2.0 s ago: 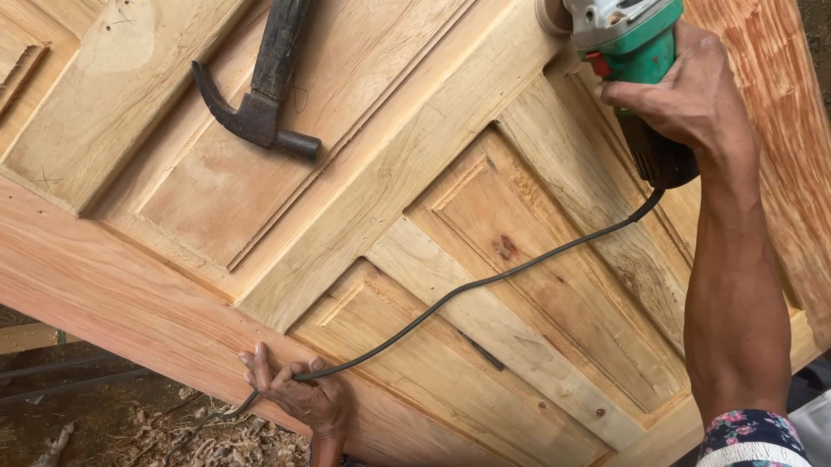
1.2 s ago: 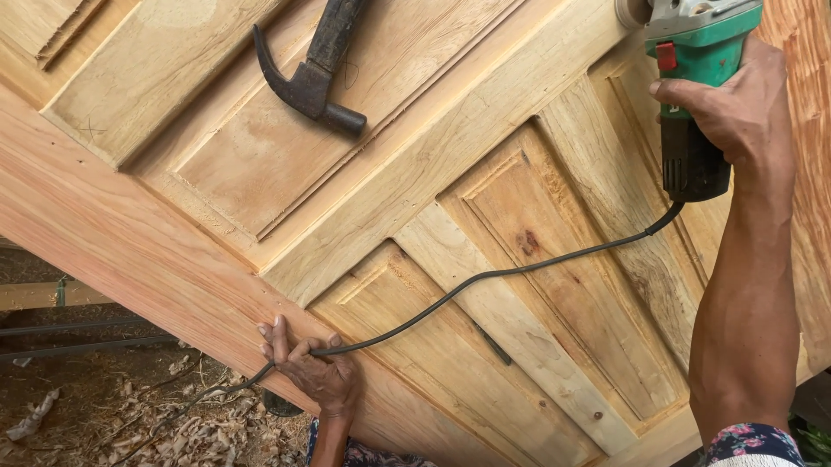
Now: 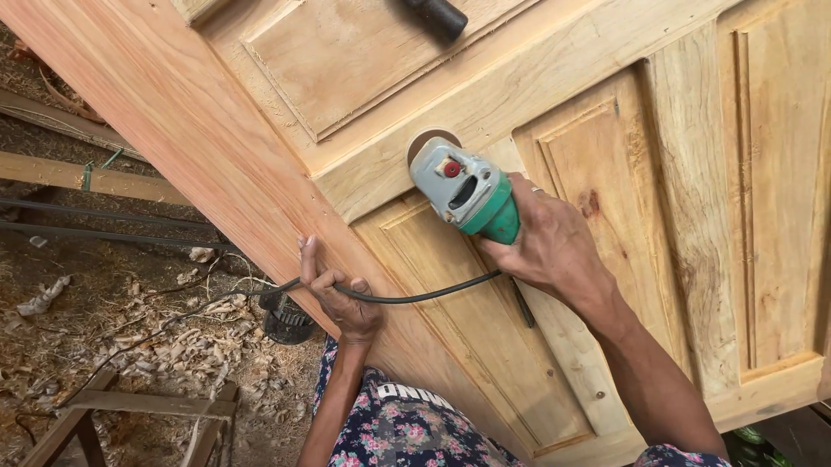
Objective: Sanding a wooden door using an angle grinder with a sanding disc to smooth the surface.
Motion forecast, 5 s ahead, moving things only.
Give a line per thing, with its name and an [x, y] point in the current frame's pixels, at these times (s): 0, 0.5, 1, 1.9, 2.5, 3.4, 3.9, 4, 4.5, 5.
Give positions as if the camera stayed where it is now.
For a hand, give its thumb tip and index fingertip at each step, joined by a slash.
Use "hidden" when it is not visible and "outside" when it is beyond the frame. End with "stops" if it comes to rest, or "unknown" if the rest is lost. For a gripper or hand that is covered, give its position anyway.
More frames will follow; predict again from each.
green and grey corded angle grinder: [483, 208] [553, 164] [722, 88] outside [747, 85] [400, 256] [532, 337] [535, 355] [508, 357] [437, 240]
left hand: [360, 281]/[345, 280] [364, 277]/[346, 279] [357, 276]/[348, 275] [366, 263]/[351, 269] [365, 270]/[352, 271] [303, 348]/[295, 353] [59, 342]/[73, 319] [50, 321]/[74, 292] [47, 169]/[66, 115] outside
right hand: [488, 235]/[503, 192] [536, 203]/[563, 155] [677, 115]/[714, 94] outside [702, 102]/[748, 69] [403, 295]/[420, 253] [508, 355]/[534, 338] [509, 364]/[535, 358] [479, 351]/[499, 374] [412, 235]/[446, 245]

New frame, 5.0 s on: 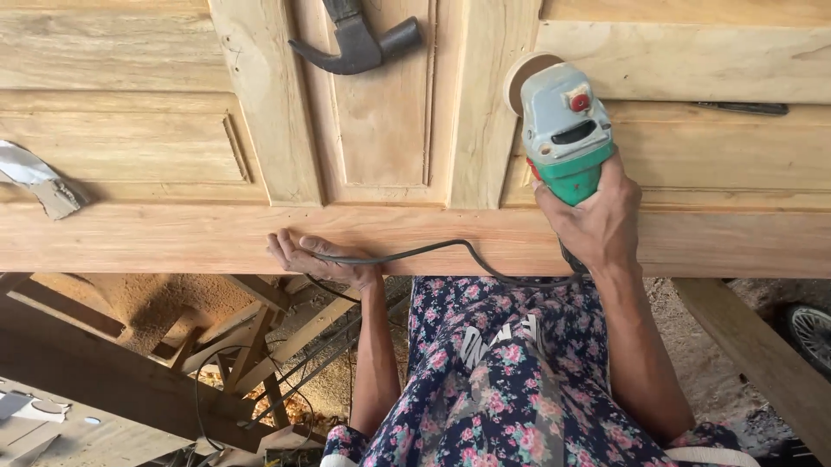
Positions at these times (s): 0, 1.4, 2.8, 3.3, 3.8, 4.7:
green and grey corded angle grinder: [571, 166] [565, 152] hidden [697, 6] [426, 125] [352, 189]
claw hammer: [351, 32] [351, 32] outside [212, 197] hidden hidden
left hand: [300, 245]/[282, 229] [307, 229]/[288, 225] [433, 37]/outside [269, 189]/[236, 187] unknown
right hand: [548, 183]/[584, 161] [548, 172]/[585, 144] unknown

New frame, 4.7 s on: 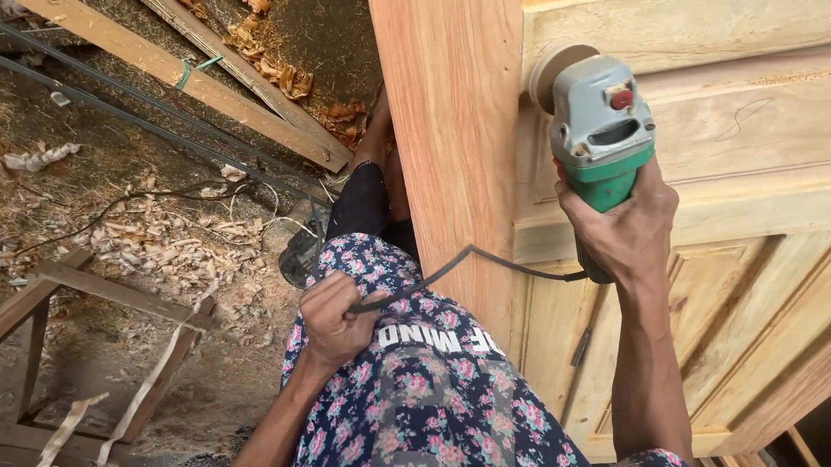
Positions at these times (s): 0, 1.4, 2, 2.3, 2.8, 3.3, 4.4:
green and grey corded angle grinder: [601, 166] [763, 140] outside [826, 110] [717, 126] [616, 133] [732, 106]
left hand: [377, 293]/[350, 321] [484, 312]/[438, 339] [498, 298]/[458, 327] [477, 299]/[440, 325] [449, 305]/[411, 333] [438, 312]/[399, 338] [467, 298]/[436, 324]
right hand: [564, 180]/[607, 154] [714, 148]/[769, 149] outside [771, 117]/[816, 116] [671, 143]/[717, 133] [581, 154]/[623, 126] [694, 133]/[737, 99]

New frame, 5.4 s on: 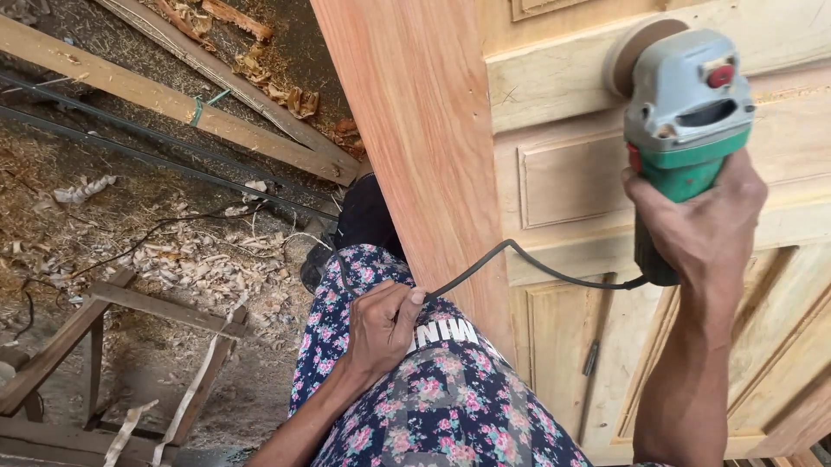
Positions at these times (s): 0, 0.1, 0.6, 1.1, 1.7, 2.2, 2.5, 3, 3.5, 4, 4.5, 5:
green and grey corded angle grinder: [682, 153] [634, 162] [575, 177] [551, 194] [606, 188] [612, 184] [566, 185] [669, 176] [552, 171] [710, 145] [792, 139] outside
left hand: [417, 292]/[402, 323] [411, 295]/[398, 325] [406, 298]/[392, 329] [406, 302]/[393, 331] [409, 300]/[394, 330] [414, 298]/[397, 329] [412, 297]/[399, 327] [418, 295]/[403, 326] [415, 294]/[398, 327] [465, 279]/[445, 309] [485, 267]/[462, 296] [500, 267]/[472, 294]
right hand: [631, 168]/[685, 147] [589, 176]/[638, 151] [536, 196]/[586, 162] [523, 214]/[570, 185] [562, 196]/[611, 171] [566, 193]/[618, 164] [538, 209]/[585, 181] [620, 189]/[675, 183] [539, 204]/[579, 164] [669, 175]/[721, 136] [734, 151]/[798, 123] outside

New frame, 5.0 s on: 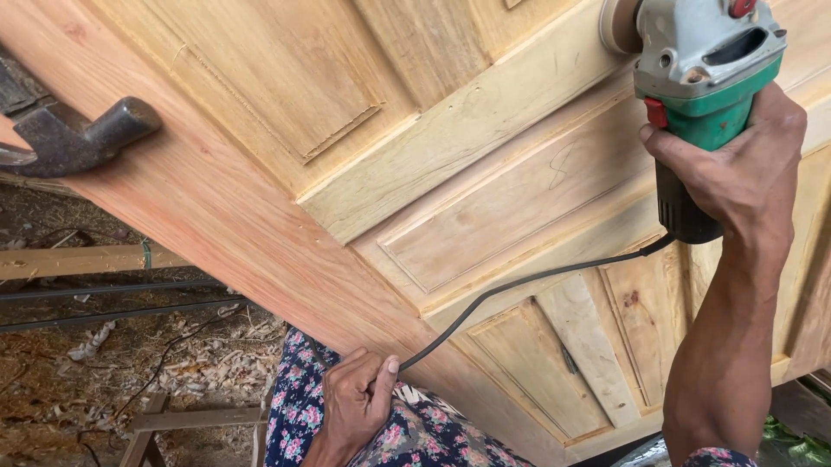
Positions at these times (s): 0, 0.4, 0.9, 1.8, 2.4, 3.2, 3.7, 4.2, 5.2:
green and grey corded angle grinder: [704, 104] [701, 115] [591, 175] [606, 163] [712, 106] outside [805, 56] [734, 70] outside
left hand: [393, 358]/[378, 391] [409, 355]/[388, 391] [385, 372]/[367, 407] [399, 370]/[379, 406] [418, 357]/[393, 391] [470, 353]/[434, 385] [463, 360]/[428, 394] [455, 365]/[420, 401] [464, 357]/[428, 390]
right hand: [648, 128]/[696, 122] [648, 139]/[690, 127] [553, 204]/[592, 170] [572, 193]/[611, 142] [668, 134]/[720, 127] [788, 22]/outside [748, 71]/[800, 46] [686, 107]/[728, 88] [775, 42]/[827, 27]

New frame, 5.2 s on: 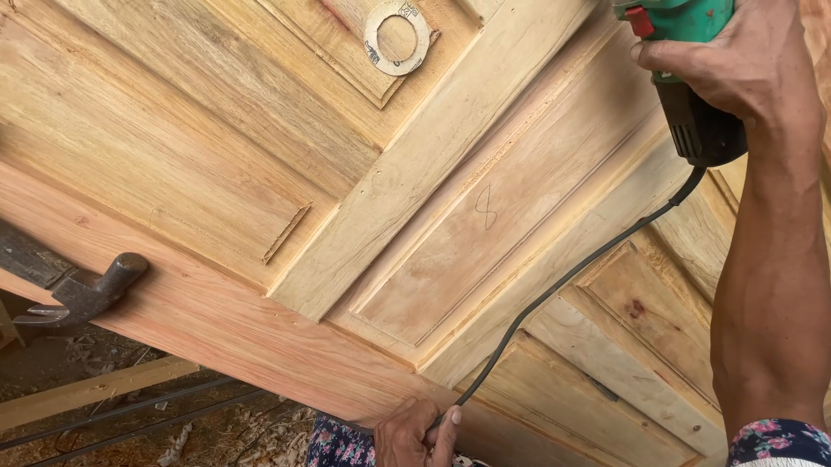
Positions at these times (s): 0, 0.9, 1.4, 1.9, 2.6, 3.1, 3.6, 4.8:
green and grey corded angle grinder: [691, 45] [737, 52] [671, 77] [596, 136] [436, 281] [455, 383] [284, 266] [265, 227]
left hand: [453, 406]/[424, 447] [467, 403]/[437, 445] [459, 423]/[428, 459] [446, 453]/outside outside outside outside outside
right hand: [636, 56]/[678, 30] [692, 4]/outside [629, 93]/[666, 70] [564, 159]/[603, 129] [438, 319]/[454, 263] [428, 409]/[458, 385] [238, 268]/[287, 279] [218, 233]/[278, 237]

